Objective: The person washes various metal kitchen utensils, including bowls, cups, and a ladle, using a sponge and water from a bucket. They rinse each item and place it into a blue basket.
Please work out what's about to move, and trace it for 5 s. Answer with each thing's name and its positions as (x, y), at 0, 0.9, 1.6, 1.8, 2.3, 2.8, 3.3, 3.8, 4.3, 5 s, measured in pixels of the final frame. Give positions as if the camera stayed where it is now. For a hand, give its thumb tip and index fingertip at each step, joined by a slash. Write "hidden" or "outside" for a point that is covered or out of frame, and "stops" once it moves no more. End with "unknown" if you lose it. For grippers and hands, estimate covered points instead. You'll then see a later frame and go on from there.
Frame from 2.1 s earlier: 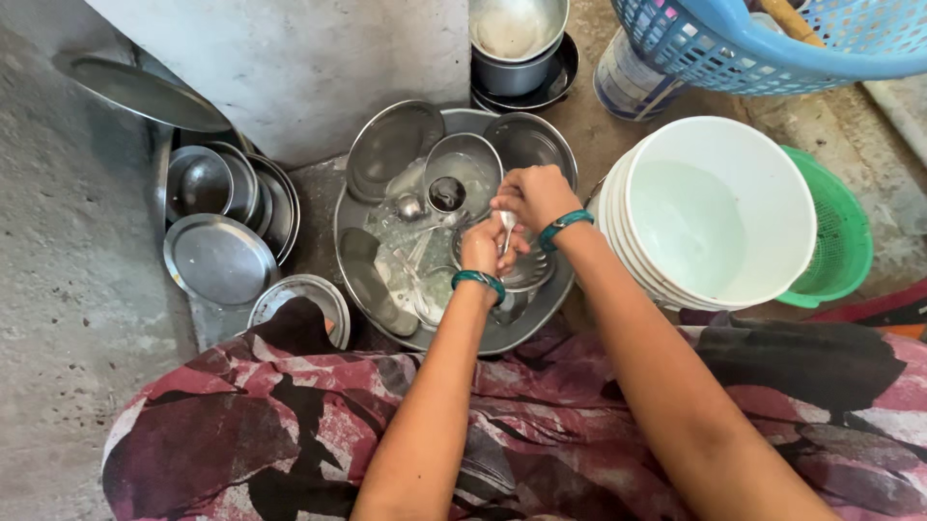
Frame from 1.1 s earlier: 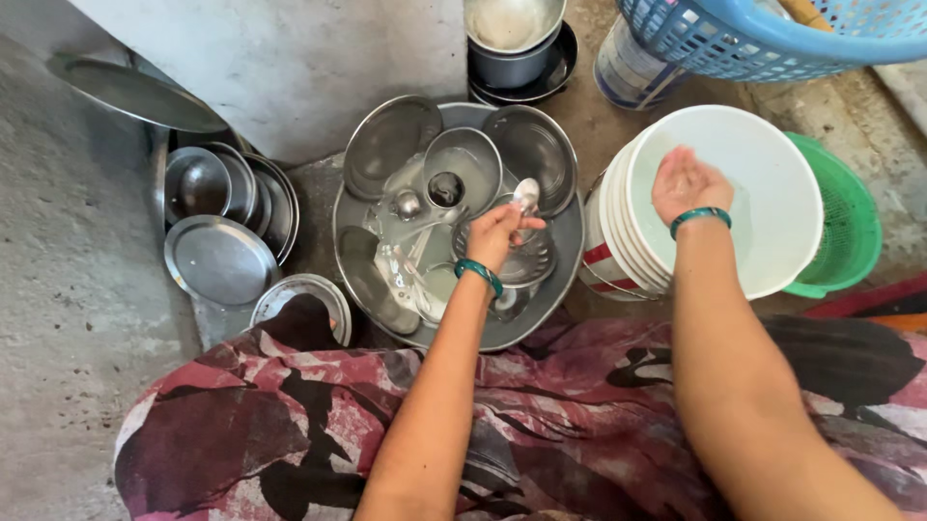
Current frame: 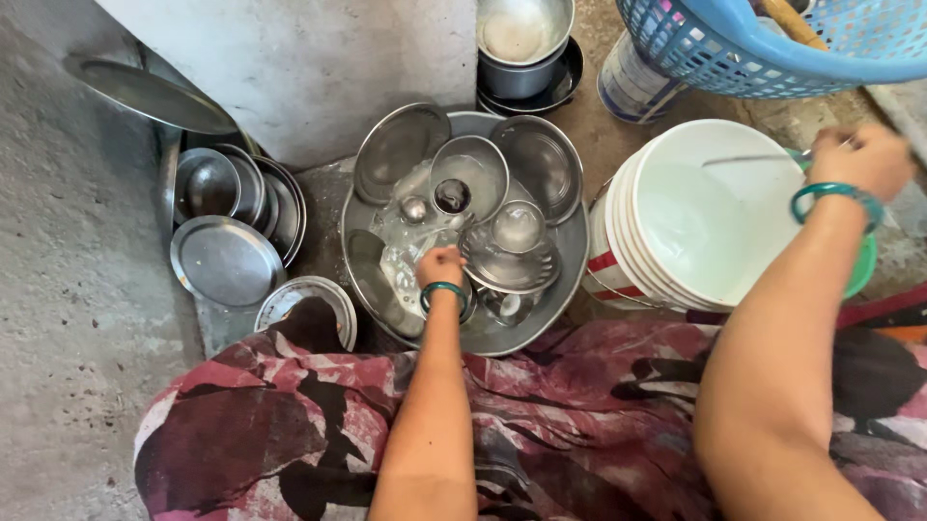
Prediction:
steel spoon: (768, 158) (873, 160) (889, 76) hidden hidden hidden hidden hidden hidden hidden
steel spoon: hidden hidden hidden hidden (424, 258) (468, 240) (470, 234) (467, 235) (603, 161) (690, 152)
left hand: (454, 248)/(455, 255) (422, 267)/(414, 265) (435, 273)/(432, 258) (425, 273)/(423, 269) (419, 267)/(418, 267) (488, 243)/(472, 243) (466, 238)/(471, 238) (453, 217)/(466, 243) (494, 253)/(499, 254) (430, 249)/(425, 238)
right hand: (829, 140)/(824, 138) (920, 154)/(909, 160) (909, 52)/(926, 40) (841, 85)/(850, 79) (687, 189)/(682, 189) (554, 197)/(542, 211) (469, 240)/(488, 234) (485, 221)/(482, 242) (653, 108)/(644, 111) (633, 220)/(639, 230)

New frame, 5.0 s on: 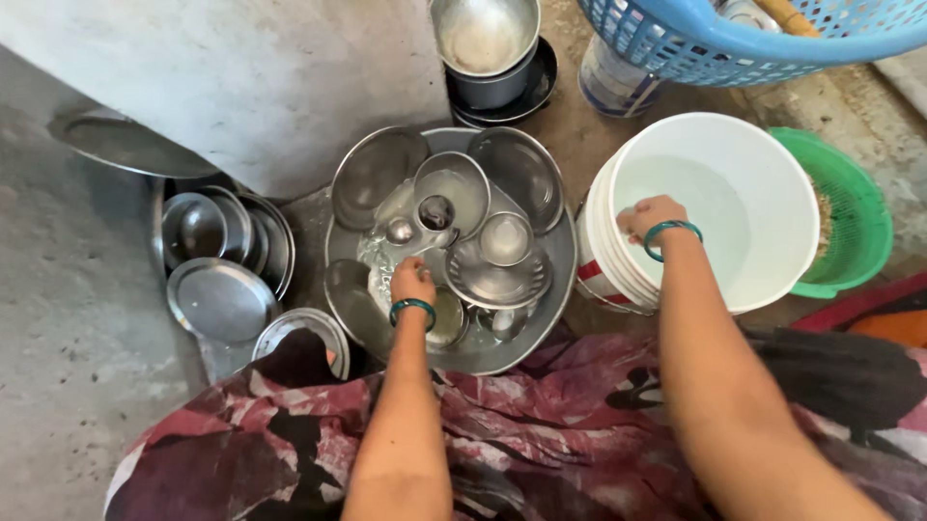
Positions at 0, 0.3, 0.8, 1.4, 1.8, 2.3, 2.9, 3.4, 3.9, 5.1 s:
steel spoon: (663, 155) (703, 147) (762, 2) hidden hidden hidden hidden hidden hidden hidden
pair of steel spoons: hidden hidden hidden (417, 230) (437, 244) (478, 266) (467, 256) (461, 286) (442, 274) (468, 258)
left hand: (426, 272)/(420, 262) (436, 266)/(430, 252) (438, 268)/(438, 252) (419, 253)/(415, 244) (442, 255)/(441, 256) (475, 267)/(478, 274) (467, 266)/(471, 270) (420, 255)/(462, 303) (419, 260)/(460, 293) (458, 254)/(482, 277)
right hand: (624, 222)/(632, 231) (766, 113)/(764, 116) (807, 33)/(822, 6) (669, 202)/(656, 206) (607, 155)/(632, 179) (467, 230)/(476, 228) (461, 246)/(458, 239) (457, 241)/(453, 245) (444, 265)/(442, 251) (506, 200)/(512, 205)

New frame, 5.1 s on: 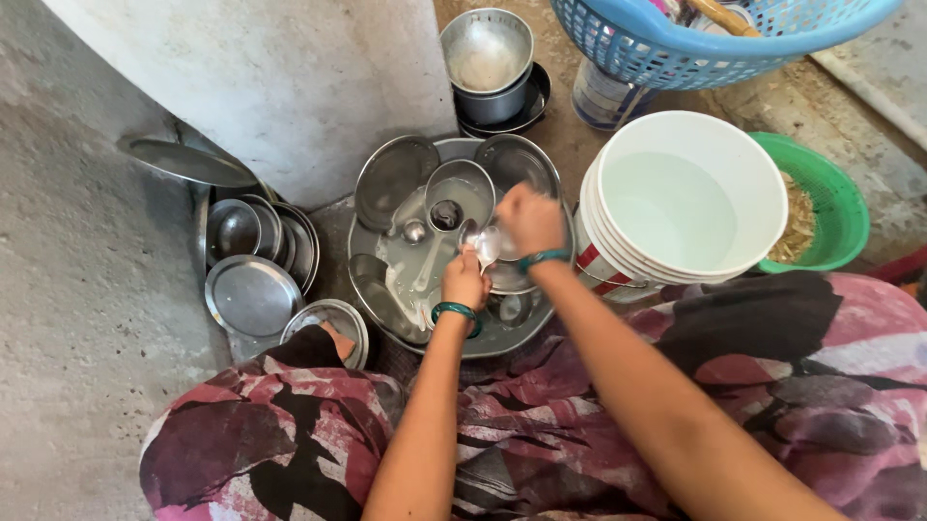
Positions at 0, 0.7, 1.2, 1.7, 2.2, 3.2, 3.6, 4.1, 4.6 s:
pair of steel spoons: (477, 250) (471, 234) (490, 232) (725, 143) (688, 246) (760, 26) hidden hidden hidden
small steel bowl: (508, 234) (508, 234) (508, 234) (508, 234) (508, 234) (508, 234) (493, 259) (506, 221) (481, 214)
left hand: (468, 247)/(489, 268) (478, 238)/(489, 233) (500, 238)/(506, 245) (495, 267)/(492, 276) (499, 256)/(496, 256) (504, 296)/(507, 273) (516, 281)/(516, 271) (500, 226)/(509, 227) (475, 221)/(478, 216)
right hand: (510, 196)/(515, 201) (683, 147)/(664, 151) (476, 220)/(470, 208) (752, 118)/(742, 114) (689, 240)/(700, 233) outside (801, 56)/(793, 63) (673, 196)/(663, 204) (495, 215)/(475, 212)

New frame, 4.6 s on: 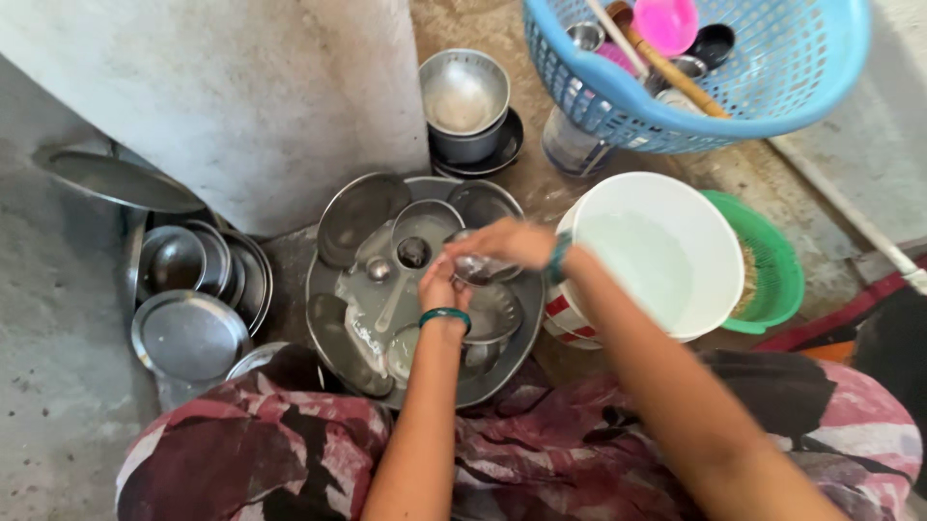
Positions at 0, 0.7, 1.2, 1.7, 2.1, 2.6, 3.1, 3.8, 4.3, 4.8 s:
small steel bowl: (468, 258) (450, 274) (469, 266) (467, 268) (453, 257) (510, 207) (632, 255) (722, 128) (731, 102) (695, 105)
left hand: (447, 259)/(449, 253) (429, 249)/(455, 252) (435, 255)/(447, 242) (434, 252)/(452, 242) (418, 247)/(427, 239) (455, 249)/(472, 254) (426, 294)/(428, 294) (414, 299)/(410, 300) (414, 303)/(402, 286) (418, 300)/(406, 306)
right hand: (483, 261)/(460, 255) (446, 284)/(451, 272) (617, 237)/(609, 241) (470, 282)/(457, 257) (464, 295)/(433, 263) (541, 202)/(536, 195) (614, 236)/(625, 245) (783, 123)/(749, 111) (797, 108)/(777, 110) (670, 191)/(665, 188)

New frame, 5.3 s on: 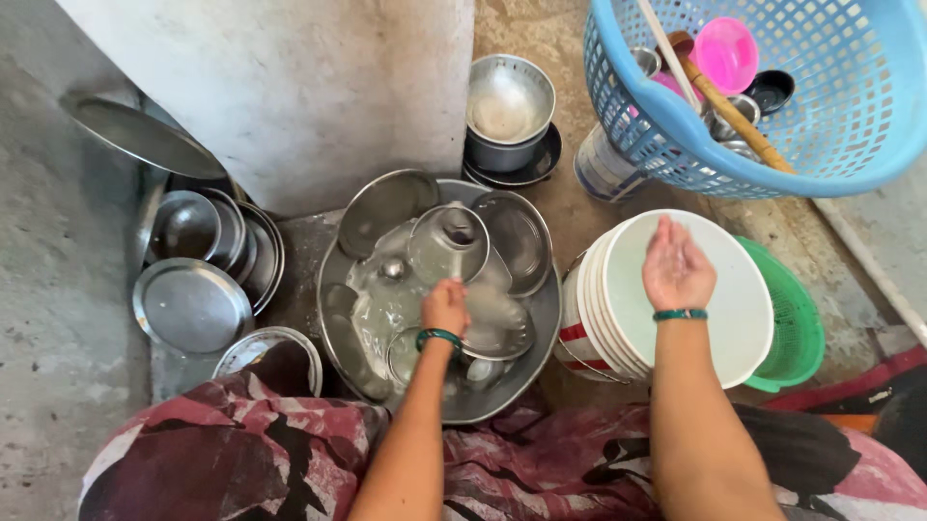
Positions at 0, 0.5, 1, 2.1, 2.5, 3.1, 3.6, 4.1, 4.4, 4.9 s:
steel ladle: (458, 247) (530, 263) (508, 306) (453, 279) (464, 271) (655, 282) (631, 289) (874, 102) (804, 165) (807, 168)
left hand: (456, 281)/(465, 289) (507, 303)/(507, 319) (490, 282)/(496, 282) (415, 265)/(432, 259) (403, 253)/(423, 249) (468, 300)/(466, 292) (468, 297)/(467, 294) (460, 295)/(462, 293) (456, 300)/(457, 298) (464, 299)/(460, 272)
right hand: (690, 235)/(677, 217) (528, 194)/(527, 182) (497, 230)/(513, 254) (467, 280)/(473, 284) (544, 254)/(537, 259) (697, 244)/(702, 261) (643, 270)/(633, 283) outside (876, 174)/(857, 163) (698, 230)/(682, 229)

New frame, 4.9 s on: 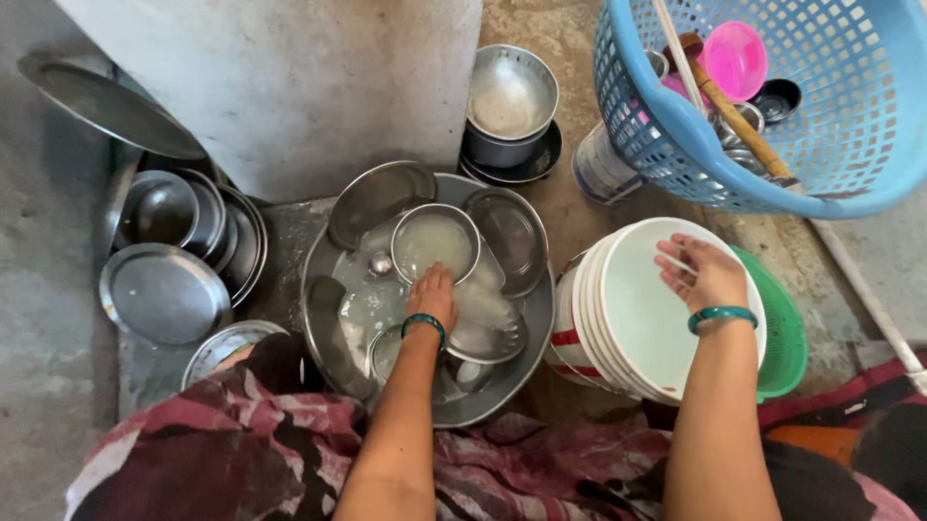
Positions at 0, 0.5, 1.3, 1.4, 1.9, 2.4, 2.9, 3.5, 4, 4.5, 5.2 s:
medium steel bowl: (436, 245) (459, 247) (501, 260) (507, 257) (510, 273) (497, 274) (484, 277) (448, 283) (454, 293) (494, 306) (495, 294)
left hand: (449, 298)/(446, 269) (477, 272)/(473, 270) (432, 261)/(445, 253) (429, 257)/(449, 253) (457, 277)/(453, 257) (439, 260)/(437, 250) (435, 270)/(423, 263) (410, 281)/(389, 261) (410, 296)/(391, 251) (457, 310)/(447, 260) (448, 310)/(441, 257)
right hand: (693, 240)/(676, 239) (638, 287)/(626, 290) (550, 210)/(525, 226) (563, 200)/(540, 215) (664, 275)/(650, 272) (486, 293)/(463, 282) (475, 335)/(470, 322) (452, 343)/(449, 333) (485, 321)/(467, 301) (486, 305)/(486, 296) (470, 308)/(467, 304)

